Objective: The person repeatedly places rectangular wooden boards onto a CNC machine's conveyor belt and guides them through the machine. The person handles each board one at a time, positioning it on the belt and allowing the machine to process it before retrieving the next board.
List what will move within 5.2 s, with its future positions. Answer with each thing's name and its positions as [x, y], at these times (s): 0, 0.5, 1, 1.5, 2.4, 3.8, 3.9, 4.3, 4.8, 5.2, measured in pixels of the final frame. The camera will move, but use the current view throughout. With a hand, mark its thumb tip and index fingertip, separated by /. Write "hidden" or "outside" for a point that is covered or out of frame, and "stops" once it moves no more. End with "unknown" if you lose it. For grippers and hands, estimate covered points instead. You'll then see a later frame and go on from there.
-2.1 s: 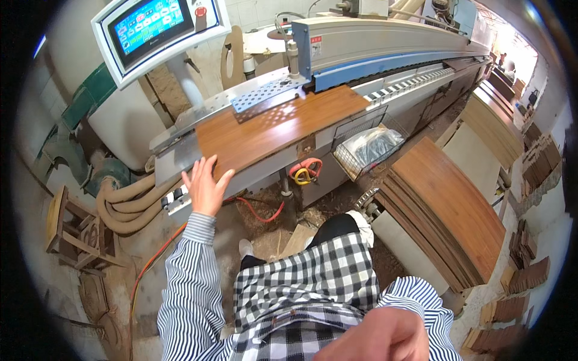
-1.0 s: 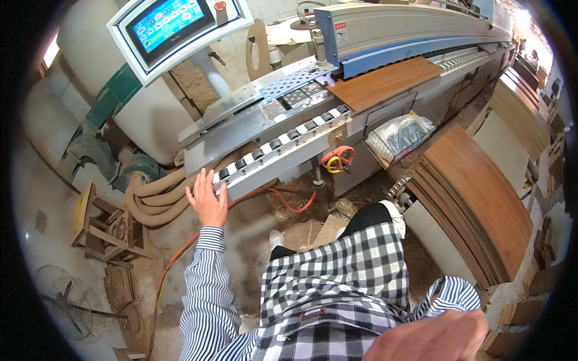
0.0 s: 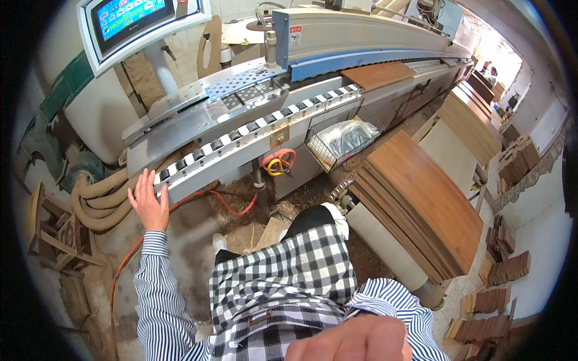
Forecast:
brown wooden board: [429, 191] [429, 191] [429, 191] [432, 198] [422, 198] [128, 141] [132, 138] [144, 124] [345, 55] [345, 55]
crumpled white tissue: [348, 351] [320, 351] hidden hidden hidden hidden hidden hidden hidden hidden
left hand: [162, 188]/[151, 172] [163, 187]/[152, 171] [166, 187]/[155, 170] [164, 188]/[153, 171] [170, 191]/[157, 173] [145, 202]/[128, 191] [142, 205]/[126, 192] [156, 193]/[136, 179] [172, 183]/[160, 169] [170, 180]/[161, 166]
right hand: outside outside/[302, 360] [283, 330]/[277, 317] [375, 171]/[371, 154] [427, 233]/[426, 231] [311, 250]/[311, 244] [309, 249]/[308, 244] [307, 251]/[306, 245] [340, 214]/[339, 210] [371, 174]/[367, 159]

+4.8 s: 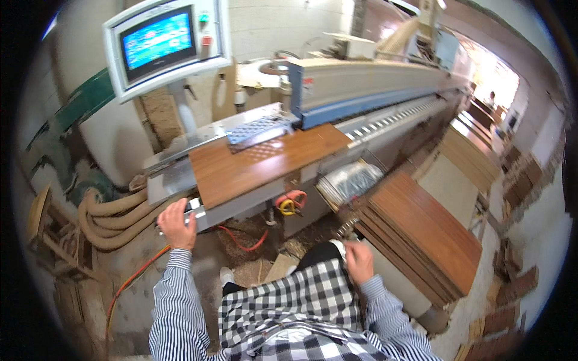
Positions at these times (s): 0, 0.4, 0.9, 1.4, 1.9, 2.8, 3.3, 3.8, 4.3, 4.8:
brown wooden board: [429, 226] [436, 228] [432, 232] [421, 241] [369, 222] [185, 182] [197, 177] [202, 175] [209, 172] [287, 141]
left hand: [193, 215]/[182, 200] [191, 211]/[183, 197] [192, 211]/[183, 197] [195, 212]/[186, 199] [240, 262]/[224, 229] [169, 228]/[155, 214] [158, 233]/[148, 220] [155, 232]/[146, 219] [162, 229]/[149, 214] [199, 213]/[188, 198]
right hand: [348, 249]/[347, 246] [377, 212]/[373, 199] [400, 263]/[394, 264] [430, 279]/[424, 278] [406, 265]/[403, 259] [311, 249]/[302, 248] [308, 288]/[309, 283] [308, 288]/[308, 282] [307, 288]/[307, 282] [344, 248]/[344, 240]

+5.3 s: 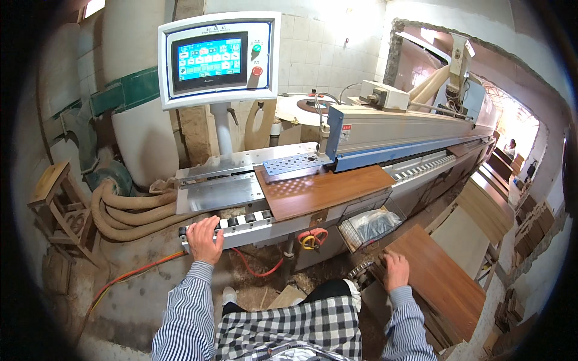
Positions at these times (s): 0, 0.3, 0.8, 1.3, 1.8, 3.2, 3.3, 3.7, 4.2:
brown wooden board: [438, 275] [436, 278] [424, 284] [404, 278] [282, 242] [245, 203] [246, 202] [248, 202] [277, 198]
left hand: [221, 232]/[216, 219] [221, 232]/[216, 220] [222, 232]/[217, 220] [235, 248]/[223, 226] [221, 288]/[202, 267] [174, 243]/[165, 229] [174, 243]/[166, 228] [175, 242]/[165, 227] [213, 235]/[201, 219]
right hand: [388, 267]/[386, 256] [390, 301]/[390, 298] [416, 310]/[409, 309] [420, 317]/[416, 310] [309, 274]/[302, 267] [316, 322]/[315, 316] stops

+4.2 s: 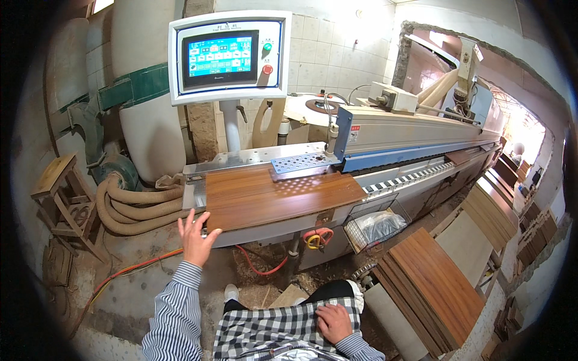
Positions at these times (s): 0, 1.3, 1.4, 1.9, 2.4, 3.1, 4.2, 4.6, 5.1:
brown wooden board: [284, 196] [458, 154] stops
brown wooden board: [439, 280] [436, 282] [435, 284] [422, 291] [341, 251] [251, 200] [255, 198] [259, 197] [294, 193]
left hand: [218, 231]/[206, 215] [226, 229]/[219, 215] unknown
right hand: [320, 319]/[318, 312] [436, 302]/[428, 304] [433, 304]/[426, 305] [432, 322]/[427, 317] [373, 290]/[370, 282] [297, 267]/[288, 260] unknown

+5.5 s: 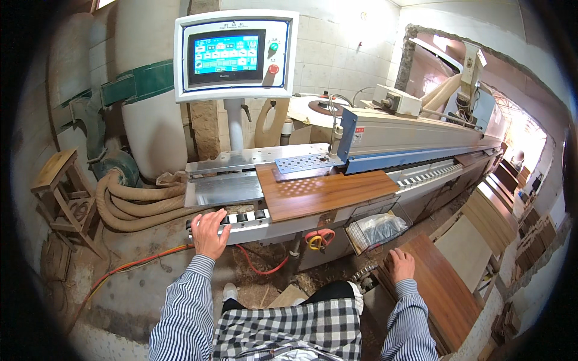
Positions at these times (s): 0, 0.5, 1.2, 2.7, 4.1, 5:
brown wooden board: [437, 286] [434, 289] [417, 297] [246, 196] [279, 194] [457, 164]
left hand: [229, 227]/[223, 212] [227, 227]/[222, 215] [226, 227]/[221, 214] [203, 233]/[189, 217] [207, 233]/[195, 215] [233, 227]/[227, 213]
right hand: [392, 264]/[393, 251] [389, 306]/[392, 304] [425, 323]/[419, 320] [311, 306]/[312, 293] [316, 316]/[316, 309] [386, 269]/[385, 259]

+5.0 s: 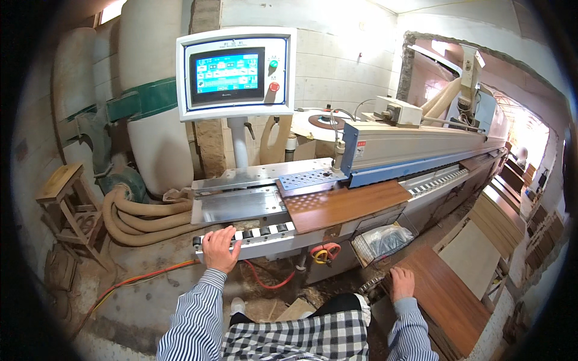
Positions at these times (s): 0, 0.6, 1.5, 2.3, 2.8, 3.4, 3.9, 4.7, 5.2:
brown wooden board: [444, 293] [442, 298] [396, 285] [259, 220] [260, 214] [263, 215] [264, 215] [314, 209] [314, 209]
left hand: [240, 243]/[233, 229] [240, 242]/[234, 230] [272, 289]/[264, 255] [202, 255]/[190, 241] [206, 249]/[195, 235] [207, 247]/[195, 232] [195, 251]/[184, 234] [247, 246]/[235, 226] [243, 243]/[236, 229]
right hand: [393, 281]/[392, 271] [437, 313]/[427, 318] [413, 325]/[409, 321] [302, 263]/[297, 253] [318, 337]/[317, 330] [324, 339]/[322, 332] [324, 339]/[322, 332] [387, 286]/[391, 269] [394, 281]/[392, 267]

